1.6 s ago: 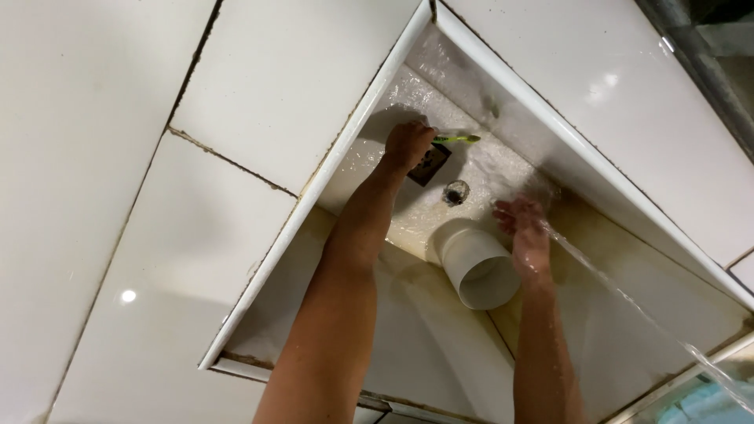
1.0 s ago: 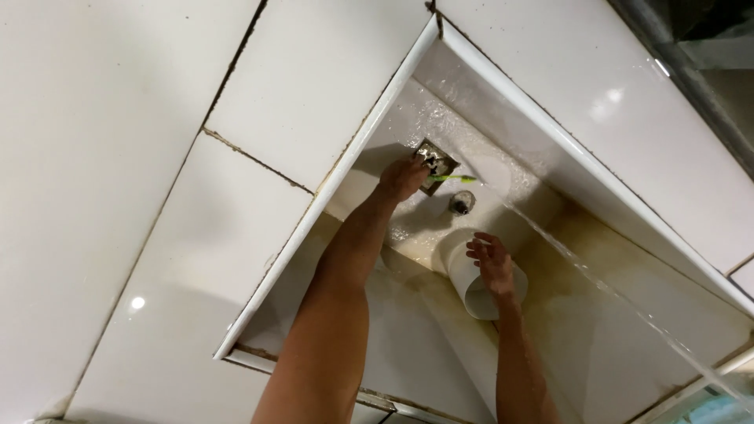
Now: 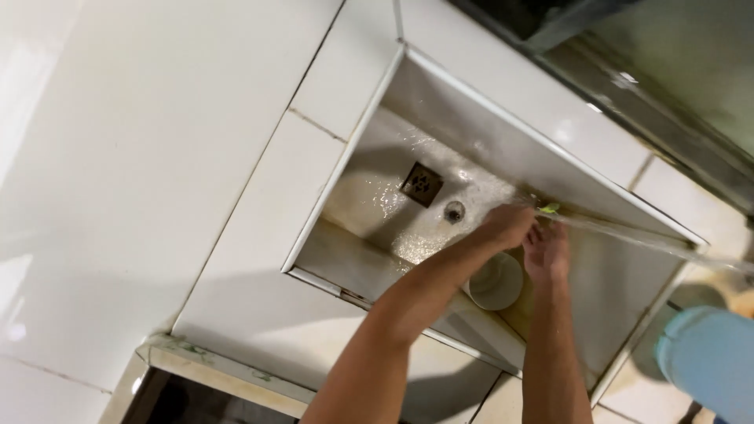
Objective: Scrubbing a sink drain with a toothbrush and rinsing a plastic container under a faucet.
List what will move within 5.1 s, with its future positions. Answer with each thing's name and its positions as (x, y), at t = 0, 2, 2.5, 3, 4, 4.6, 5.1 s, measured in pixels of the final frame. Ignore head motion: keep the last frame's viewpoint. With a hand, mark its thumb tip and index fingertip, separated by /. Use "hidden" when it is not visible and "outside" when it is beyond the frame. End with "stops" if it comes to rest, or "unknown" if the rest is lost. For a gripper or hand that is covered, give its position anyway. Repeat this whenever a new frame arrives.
green toothbrush: (540, 211) hidden hidden (508, 142) (553, 210) outside outside
white plastic container: (492, 279) (492, 279) (492, 279) (492, 279) (492, 279) (492, 279) (472, 268)

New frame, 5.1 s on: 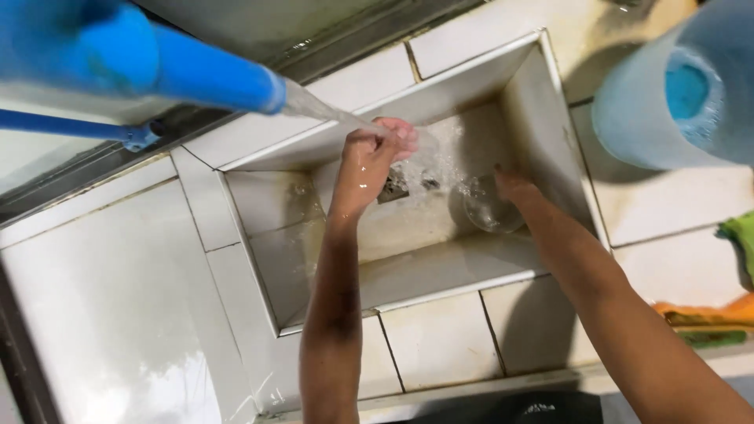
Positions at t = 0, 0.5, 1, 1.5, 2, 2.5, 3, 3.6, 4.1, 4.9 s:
white plastic container: (492, 203) (477, 205) (412, 168) (410, 145) (447, 178) (427, 235) (341, 291) (328, 278) (394, 167) (397, 118)
left hand: (405, 137)/(411, 131) (402, 131)/(412, 120) (394, 192)/(366, 193) (391, 183)/(397, 186) (391, 223)/(364, 172) (364, 273)/(357, 213) (280, 333)/(273, 267) (264, 325)/(250, 253) (371, 219)/(374, 195) (400, 171)/(390, 157)
right hand: (500, 185)/(497, 171) (477, 188)/(478, 191) (441, 140)/(447, 152) (470, 174)/(465, 144) (513, 346)/(485, 308) (503, 362)/(469, 350) (380, 318)/(357, 317) (409, 309)/(376, 305) (446, 261)/(458, 266) (532, 207)/(537, 195)

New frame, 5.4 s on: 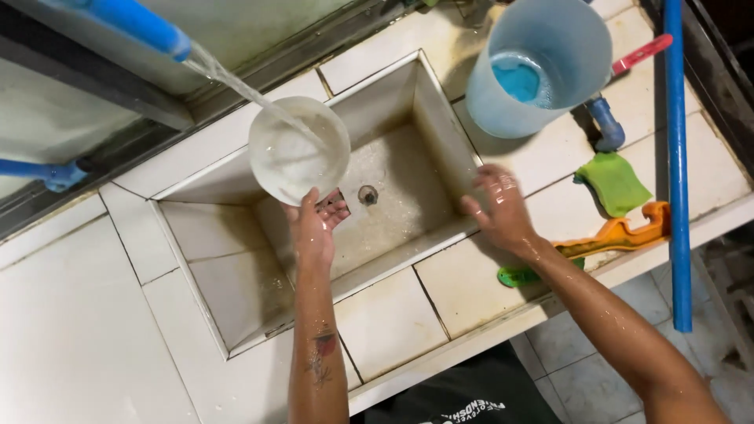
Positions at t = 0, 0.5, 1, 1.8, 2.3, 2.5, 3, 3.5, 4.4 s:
white plastic container: (299, 151) (300, 155) (305, 168) (393, 67) (289, 127) (312, 137) (360, 159) (369, 142) (261, 235)
left hand: (314, 190)/(300, 191) (308, 196)/(307, 198) (308, 214)/(295, 206) (414, 165)/(371, 141) (327, 171)/(327, 171) (336, 177)/(339, 179) (371, 198)/(335, 202) (385, 174)/(390, 172) (260, 294)/(255, 281)
right hand: (460, 203)/(470, 185) (497, 145)/(584, 108) (488, 125)/(577, 81) (509, 149)/(545, 118) (458, 193)/(464, 157) (436, 220)/(429, 192) (391, 168)/(381, 161) (414, 136)/(419, 147) (415, 227)/(420, 204)

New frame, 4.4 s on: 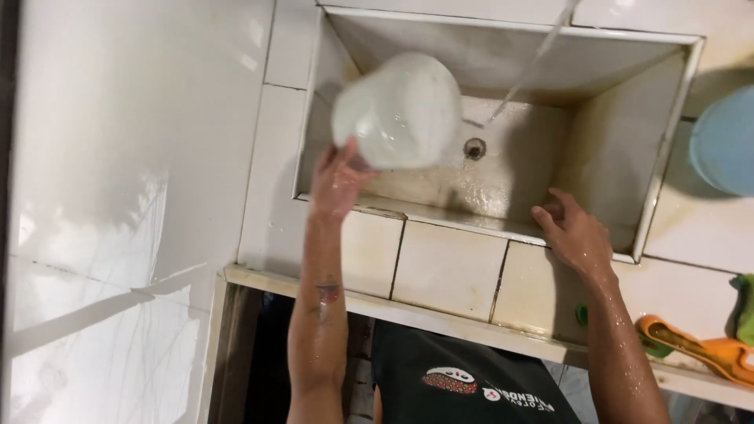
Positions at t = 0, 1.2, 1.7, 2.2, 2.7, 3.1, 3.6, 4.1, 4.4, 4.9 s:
white plastic container: (397, 112) (506, 57) (511, 62) (478, 118) (471, 142) (517, 136) (559, 56) (529, 60) (573, 97) (482, 93)
left hand: (359, 163)/(360, 148) (523, 122)/(535, 109) (516, 129)/(530, 117) (454, 166)/(474, 155) (504, 154)/(507, 138) (529, 156)/(540, 134) (562, 129)/(574, 109) (559, 85)/(587, 74) (569, 125)/(595, 136) (439, 56)/(437, 50)
right hand: (538, 209)/(552, 192) (538, 209)/(549, 194) (540, 209)/(551, 193) (542, 212)/(546, 202) (540, 214)/(547, 198) (542, 212)/(550, 197) (542, 214)/(552, 199) (545, 205)/(558, 192) (545, 202)/(552, 194) (572, 127)/(563, 128)

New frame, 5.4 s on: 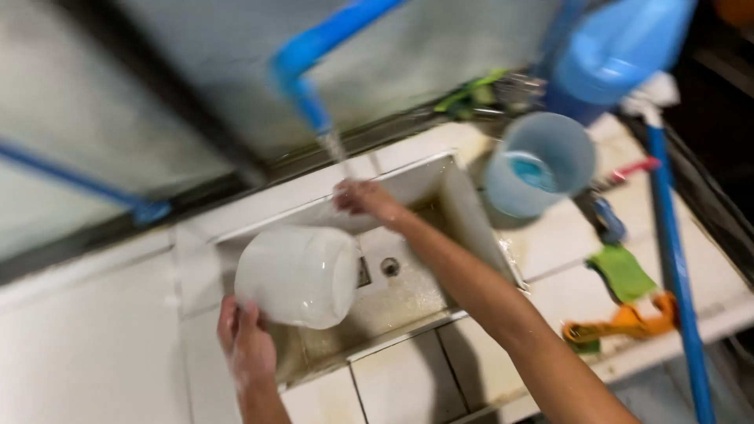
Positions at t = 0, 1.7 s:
left hand: (260, 301)/(249, 294) (351, 173)/(358, 185)

